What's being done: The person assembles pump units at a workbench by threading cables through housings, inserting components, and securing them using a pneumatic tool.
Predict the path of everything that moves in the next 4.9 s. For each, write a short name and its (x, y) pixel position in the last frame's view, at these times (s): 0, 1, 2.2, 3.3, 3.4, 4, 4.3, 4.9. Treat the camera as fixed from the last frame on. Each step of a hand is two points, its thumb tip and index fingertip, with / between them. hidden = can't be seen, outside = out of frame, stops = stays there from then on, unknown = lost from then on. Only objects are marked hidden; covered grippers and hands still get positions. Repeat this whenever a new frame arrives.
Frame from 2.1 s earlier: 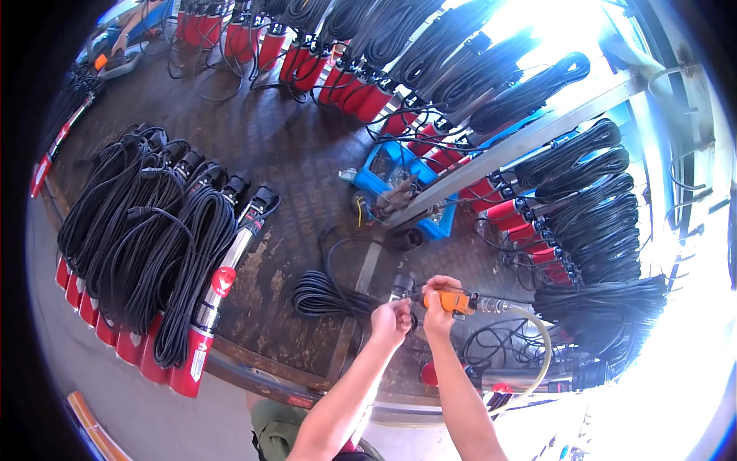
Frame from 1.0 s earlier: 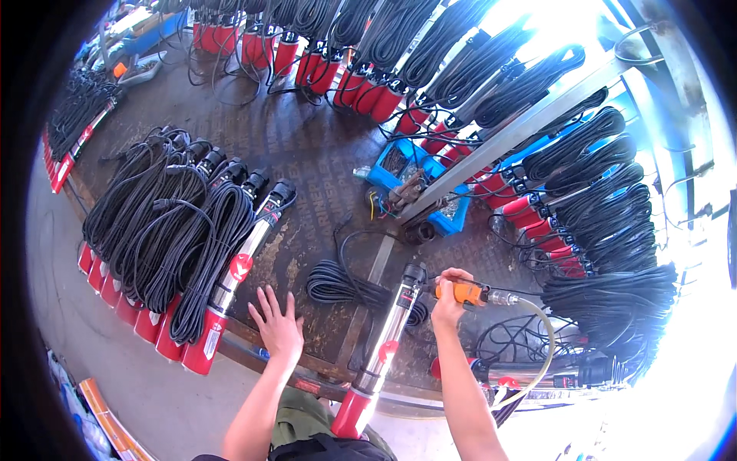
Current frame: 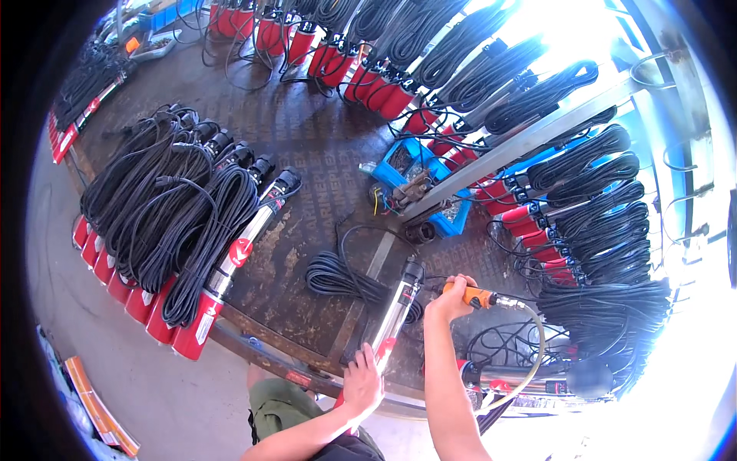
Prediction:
steel pump with red base: (385, 343) (382, 345) (335, 326) (339, 342) (339, 349) (355, 349) (343, 342) (351, 347)
orange pneumatic screwdriver: (471, 296) (462, 284) (417, 393) (411, 387) stops
left hand: (379, 377)/(364, 346) (379, 376)/(360, 344) (334, 355)/(308, 319) (336, 364)/(320, 339) (333, 363)/(315, 337) (324, 381)/(316, 377) (301, 374)/(295, 369) (319, 379)/(314, 373)
right hand: (457, 276)/(464, 276) (438, 270)/(445, 268) (399, 356)/(376, 350) (298, 421)/(299, 406) (323, 420)/(321, 413) (474, 412)/(477, 411) (474, 406)/(468, 407) (471, 413)/(470, 415)

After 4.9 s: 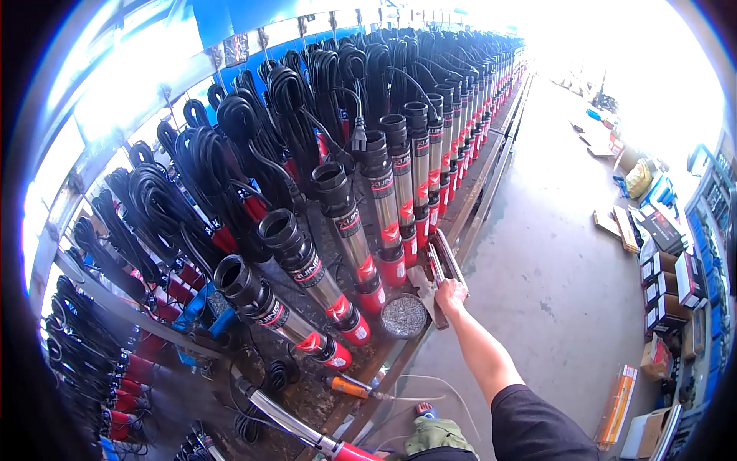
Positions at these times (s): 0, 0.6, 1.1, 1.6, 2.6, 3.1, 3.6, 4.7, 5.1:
steel pump with red base: (299, 429) (291, 429) (291, 429) (291, 429) (291, 429) (291, 429) (291, 429) (284, 427) (296, 431)
long metal cable guard strip: (436, 265) (373, 419) outside outside (307, 405) (226, 333) (260, 374) (284, 415) (292, 417)
left hand: (322, 458)/(323, 457) (373, 437)/(357, 419) (312, 440)/(301, 434) (316, 433)/(308, 433) (214, 374)/(213, 372) (200, 389)/(203, 396) (248, 366)/(249, 365) (239, 366)/(249, 371) (277, 398)/(266, 403)
right hand: (438, 289)/(443, 289) (376, 407)/(371, 414) (323, 433)/(319, 420) (306, 431)/(310, 423) (321, 428)/(316, 427) (220, 341)/(213, 337) (262, 388)/(265, 378) (290, 422)/(284, 404) (291, 421)/(281, 405)

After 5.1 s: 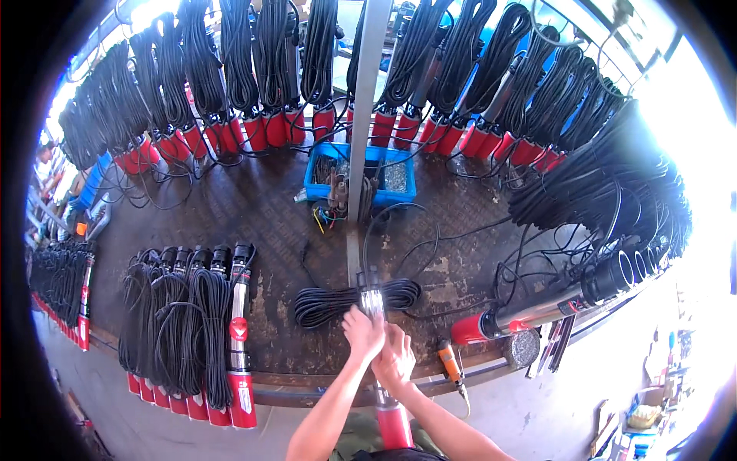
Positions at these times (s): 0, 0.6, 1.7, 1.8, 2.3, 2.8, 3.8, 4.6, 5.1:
left hand: (377, 310)/(354, 300) (382, 310)/(352, 301) (377, 310)/(352, 301) (378, 310)/(354, 301) (384, 311)/(356, 302) (386, 310)/(361, 299) (385, 310)/(360, 293) stops
right hand: (376, 344)/(385, 325) (520, 346)/(523, 345) (513, 350)/(515, 347) (513, 349)/(516, 346) (499, 355)/(493, 356) (379, 292)/(379, 285) (384, 289)/(386, 295) (391, 291)/(396, 289) (459, 340)/(446, 339)

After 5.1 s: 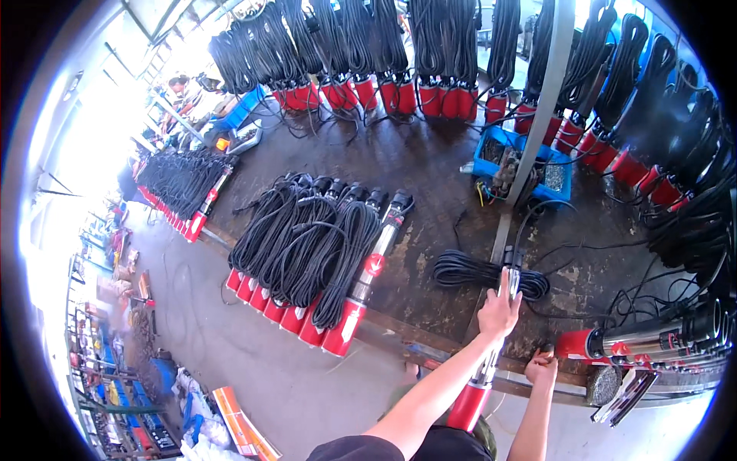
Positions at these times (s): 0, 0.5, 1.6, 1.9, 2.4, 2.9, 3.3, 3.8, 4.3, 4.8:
orange pneumatic screwdriver: (544, 360) (553, 338) (561, 258) (558, 260) (559, 265) (558, 264) (548, 261) stops
right hand: (557, 356)/(546, 350) (569, 334)/(555, 325) (547, 254)/(553, 249) (544, 255)/(549, 250) (542, 259)/(548, 254) (542, 258)/(548, 250) (537, 256)/(541, 248) stops

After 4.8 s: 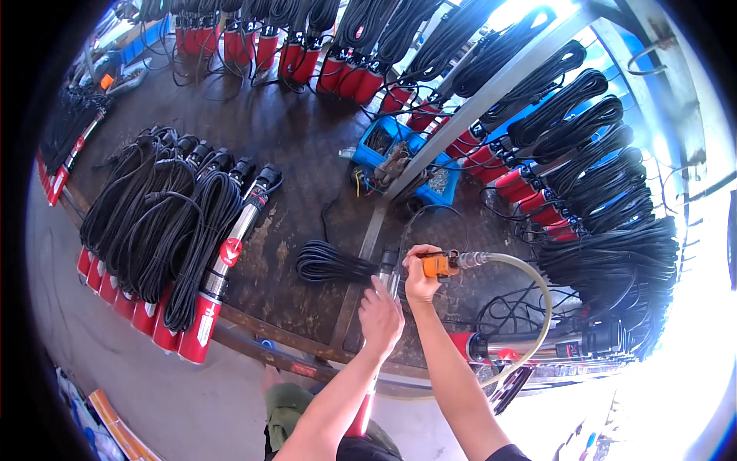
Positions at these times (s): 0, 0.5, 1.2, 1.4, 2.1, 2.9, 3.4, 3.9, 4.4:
orange pneumatic screwdriver: (436, 264) (428, 254) outside outside hidden hidden hidden (468, 439) (423, 439)
left hand: (396, 300)/(372, 278) (394, 298)/(371, 279) (439, 390)/(447, 382) (470, 381)/(470, 379) (485, 350)/(487, 346) (450, 371)/(453, 374) (416, 359)/(418, 368) (392, 373)/(394, 379) (365, 383)/(363, 397)
right hand: (412, 257)/(417, 250) (403, 250)/(407, 245) (436, 446)/(445, 446) outside outside (502, 449)/(505, 447) (494, 443)/(501, 441) (451, 427)/(464, 423) (399, 421)/(410, 419)

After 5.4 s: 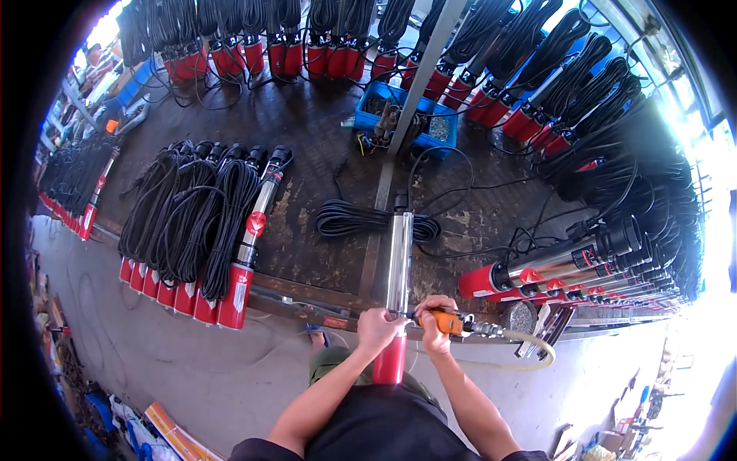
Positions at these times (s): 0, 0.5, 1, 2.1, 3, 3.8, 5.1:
steel pump with red base: (396, 290) (397, 292) (390, 292) (384, 291) (386, 289) (371, 290) (288, 240)
orange pneumatic screwdriver: (447, 323) (437, 320) (454, 323) (449, 351) (435, 319) (462, 336) hidden
long metal cable guard strip: (402, 265) (402, 265) (402, 265) (402, 265) (402, 265) (383, 267) hidden
left hand: (405, 320)/(389, 326) (405, 318)/(389, 323) (368, 321)/(375, 316) (384, 314)/(386, 322) (386, 317)/(376, 330) (369, 314)/(352, 319) (297, 263)/(288, 242)
right hand: (425, 313)/(430, 307) (414, 311)/(420, 305) (430, 313)/(438, 304) (430, 336)/(441, 331) (415, 308)/(422, 304) (461, 320)/(455, 310) (399, 241)/(404, 216)

